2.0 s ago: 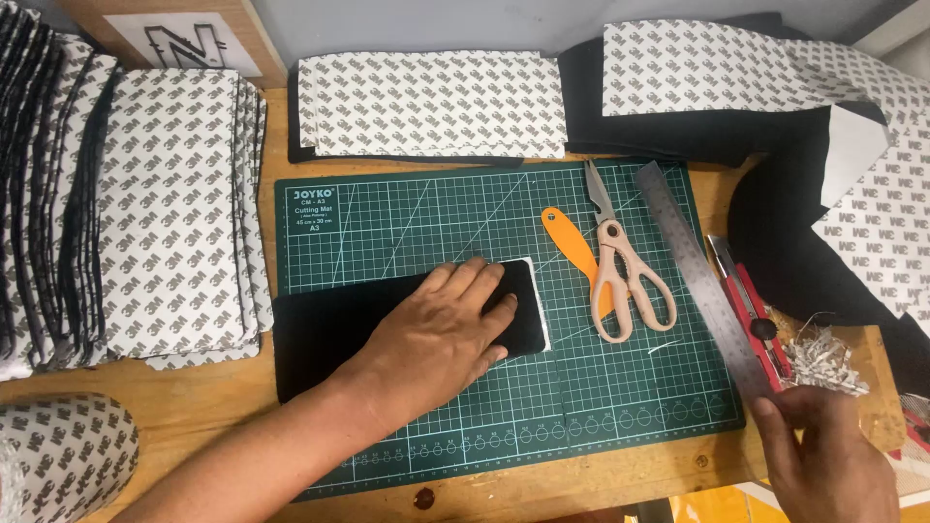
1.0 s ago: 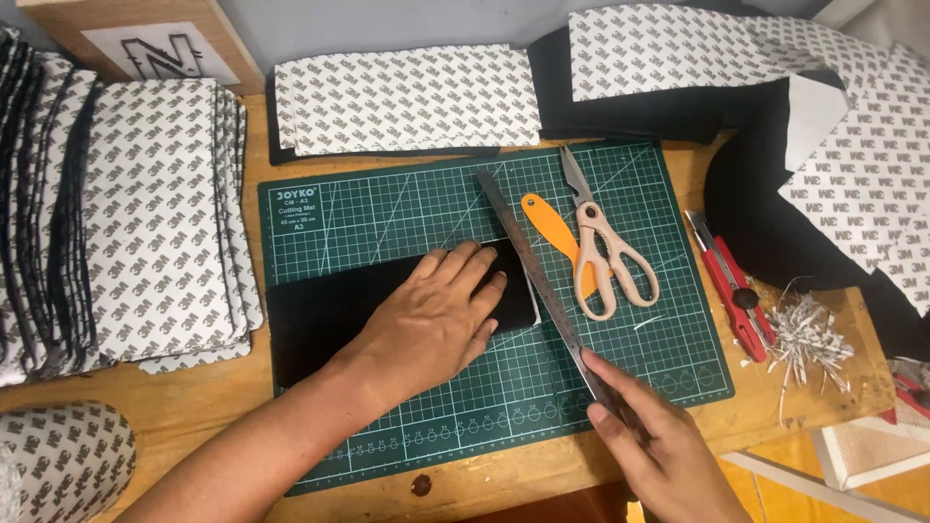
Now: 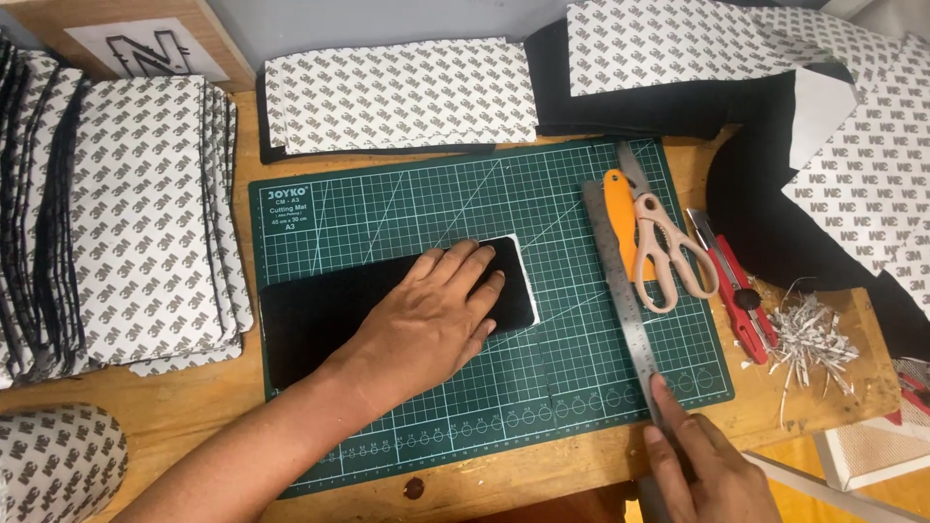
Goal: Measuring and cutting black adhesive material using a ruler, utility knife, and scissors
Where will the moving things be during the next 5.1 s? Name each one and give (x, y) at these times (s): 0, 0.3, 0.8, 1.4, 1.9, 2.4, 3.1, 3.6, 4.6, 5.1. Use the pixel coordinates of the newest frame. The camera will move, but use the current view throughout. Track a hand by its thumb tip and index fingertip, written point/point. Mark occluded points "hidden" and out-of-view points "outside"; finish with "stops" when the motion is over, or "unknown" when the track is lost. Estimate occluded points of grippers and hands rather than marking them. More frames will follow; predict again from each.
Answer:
steel ruler: (638, 341) (607, 334) (579, 333) (582, 333) (586, 323) (588, 316) (590, 311) (591, 312) (596, 315) (593, 320)
black rectangular adhesive sheet: (400, 312) (426, 296) (446, 285) (446, 281) (452, 274) stops
left hand: (494, 322)/(500, 275) (518, 315)/(526, 268) (538, 302)/(538, 253) (563, 314)/(558, 249) (578, 303)/(569, 241) (587, 298)/(582, 234) (592, 306)/(579, 235) (594, 305)/(580, 234) (594, 312)/(580, 233) (590, 313)/(578, 231)
right hand: (653, 439)/(657, 375) (622, 436)/(631, 369) (586, 412)/(600, 351) (581, 386)/(602, 353) (581, 377)/(605, 340) (581, 380)/(590, 337) (583, 377)/(590, 338) (581, 378)/(591, 336) (613, 378)/(621, 335) (729, 315)/(762, 283)

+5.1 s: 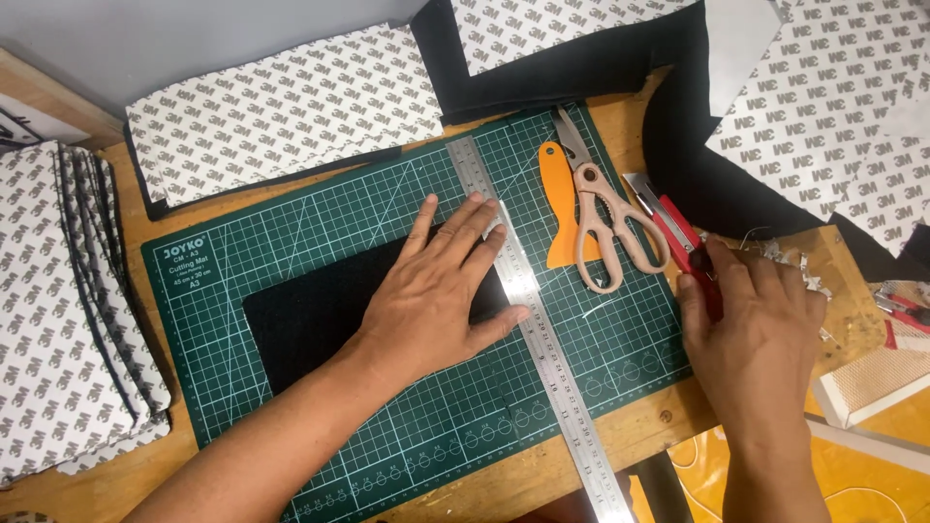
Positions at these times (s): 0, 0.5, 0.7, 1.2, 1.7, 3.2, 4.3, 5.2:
red utility knife: (683, 244) (707, 247) (704, 251) (680, 251) (564, 278) (540, 269) (559, 319) (604, 348)
right hand: (686, 280)/(716, 240) (719, 275)/(750, 234) (706, 292)/(743, 233) (684, 300)/(710, 262) (570, 331)/(577, 272) (549, 316)/(550, 259) (572, 381)/(573, 320) (623, 418)/(625, 357)

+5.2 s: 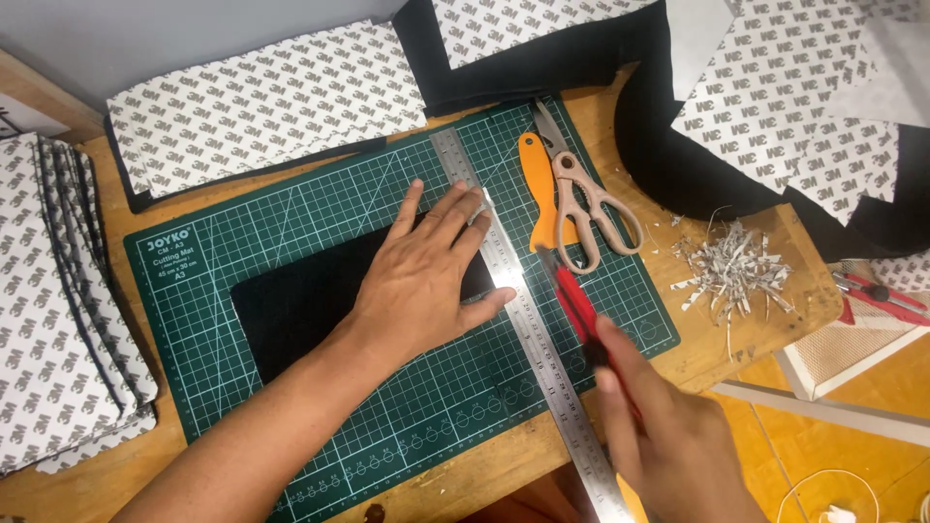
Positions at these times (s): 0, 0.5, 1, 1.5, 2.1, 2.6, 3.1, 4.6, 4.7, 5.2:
red utility knife: (586, 323) (526, 251) (523, 253) (522, 266) (543, 309) (569, 353) (613, 319) (584, 296) (581, 296) (621, 267)
thin white trimmed strip: hidden hidden hidden (501, 229) (501, 229) (524, 234) (546, 240) (502, 262) (502, 262) (493, 258)
left hand: (516, 295)/(489, 212) (515, 294)/(488, 215) (515, 294)/(486, 215) (515, 295)/(489, 211) (517, 293)/(486, 214) (517, 294)/(488, 216) (513, 287)/(486, 199) (488, 254)/(496, 263) (487, 253)/(494, 262) (462, 240)/(472, 244)
right hand: (606, 387)/(605, 329) (539, 307)/(542, 246) (536, 304)/(536, 248) (533, 327)/(533, 264) (561, 378)/(560, 315) (589, 418)/(589, 356) (652, 376)/(653, 321) (650, 318)/(609, 280) (648, 319)/(606, 282) (675, 314)/(660, 262)

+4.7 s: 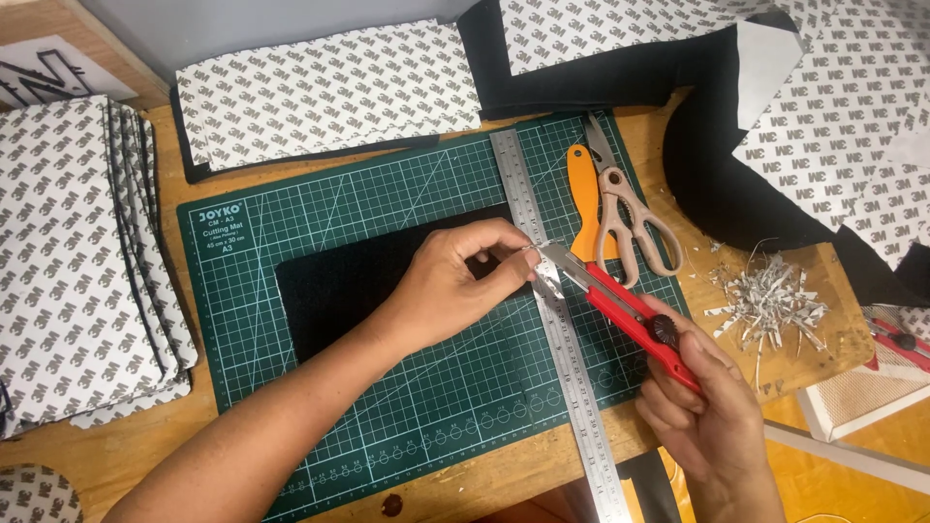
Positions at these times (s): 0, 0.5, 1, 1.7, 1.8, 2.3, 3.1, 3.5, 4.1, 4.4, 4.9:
red utility knife: (625, 311) (669, 287) (699, 241) (682, 256) (693, 249) stops
thin white trimmed strip: (548, 269) (538, 263) (553, 252) (562, 257) (563, 259) (579, 297) (579, 313) (599, 325) (772, 284) (765, 281) hidden
left hand: (538, 258)/(543, 268) (513, 243)/(522, 248) (533, 259)/(548, 249) (535, 268)/(553, 259) (539, 272)/(557, 257) (556, 313)/(576, 296) (568, 335)/(589, 323) (566, 347)/(605, 330) (548, 303)/(576, 286) stops
right hand: (687, 341)/(644, 299) (716, 339)/(703, 285) (715, 272)/(733, 262) (671, 306)/(710, 274) (679, 302)/(726, 261) (578, 319)/(598, 279) (590, 322)/(592, 307) (600, 336)/(610, 333) (794, 287)/(793, 285) (802, 305)/(773, 282) (851, 290)/(842, 291)

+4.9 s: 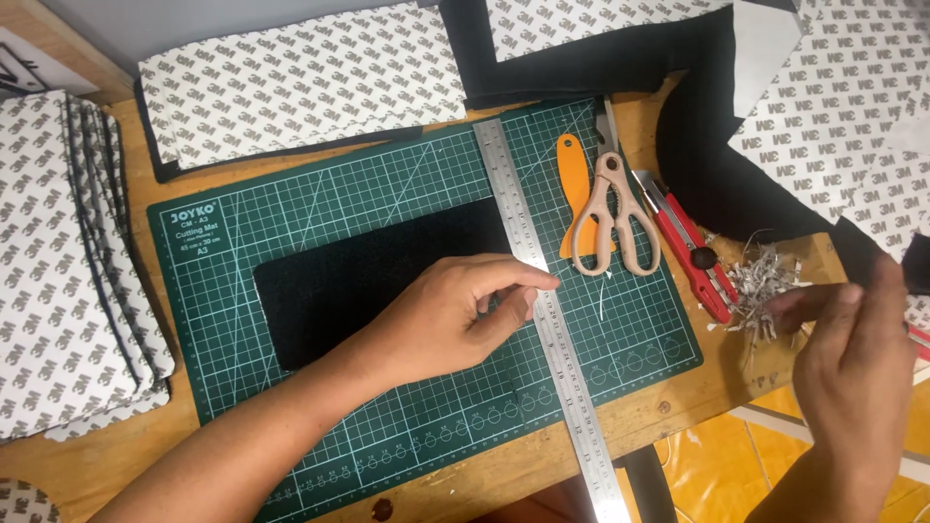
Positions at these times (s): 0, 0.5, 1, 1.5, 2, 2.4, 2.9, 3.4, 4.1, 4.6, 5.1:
black rectangular adhesive sheet: (395, 282) (395, 282) (395, 282) (395, 282) (395, 282) (395, 282) (395, 282) (396, 282) (406, 291) (402, 309) (394, 310)
left hand: (532, 304)/(558, 286) (544, 320)/(576, 301) (566, 336)/(575, 318) (555, 320)/(548, 325) (560, 328)/(572, 295) (542, 297)/(556, 284) (494, 241)/(501, 220) (455, 227)/(437, 196) (446, 260)/(417, 240) (426, 255)/(422, 243) (419, 247)/(424, 244)
right hand: (848, 284)/(839, 285) (735, 323)/(806, 239) (667, 305)/(570, 231) (602, 311)/(587, 236) (651, 310)/(652, 309) (769, 290)/(787, 300) (792, 302)/(809, 295) (836, 325)/(846, 291) (557, 363)/(553, 318) (487, 312)/(487, 296) (467, 273)/(466, 255)

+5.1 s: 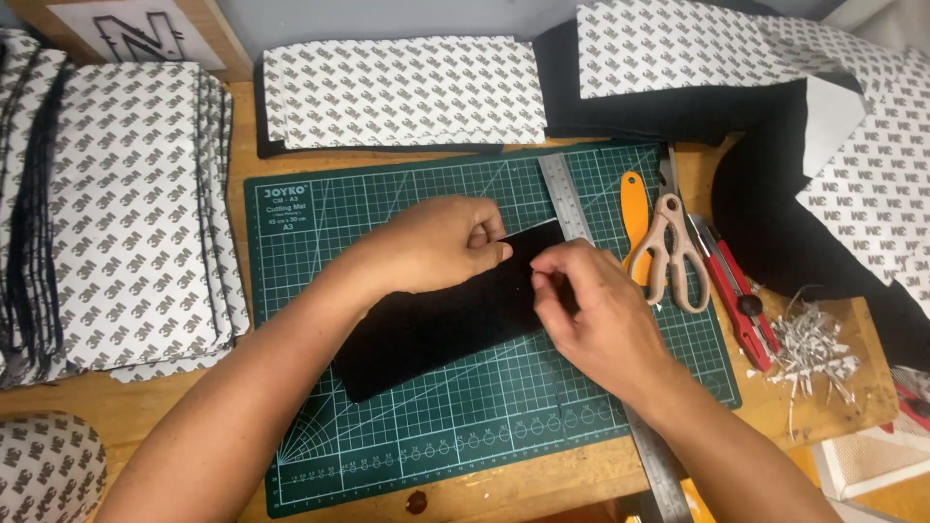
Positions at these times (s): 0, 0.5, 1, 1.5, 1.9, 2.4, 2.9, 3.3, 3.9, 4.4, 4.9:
black rectangular adhesive sheet: (458, 309) (459, 308) (454, 304) (455, 259) (474, 258) (484, 277) (475, 300) (482, 310) (505, 289) (518, 273) (529, 279)
left hand: (498, 252)/(497, 251) (500, 248)/(500, 252) (502, 242)/(495, 251) (492, 203)/(489, 214) (505, 217)/(507, 216) (519, 240)/(530, 231) (522, 296)/(532, 292) (526, 310)/(526, 249) (552, 305)/(533, 262) (549, 331)/(548, 260) (561, 332)/(568, 257)
right hand: (535, 283)/(538, 266) (515, 300)/(516, 278) (611, 237)/(610, 214) (607, 242)/(632, 184) (588, 265)/(594, 208) (585, 269)/(575, 248) (583, 300)/(560, 272) (578, 354)/(566, 338) (581, 354)/(570, 343) (595, 349)/(572, 337) (588, 359)/(578, 345)

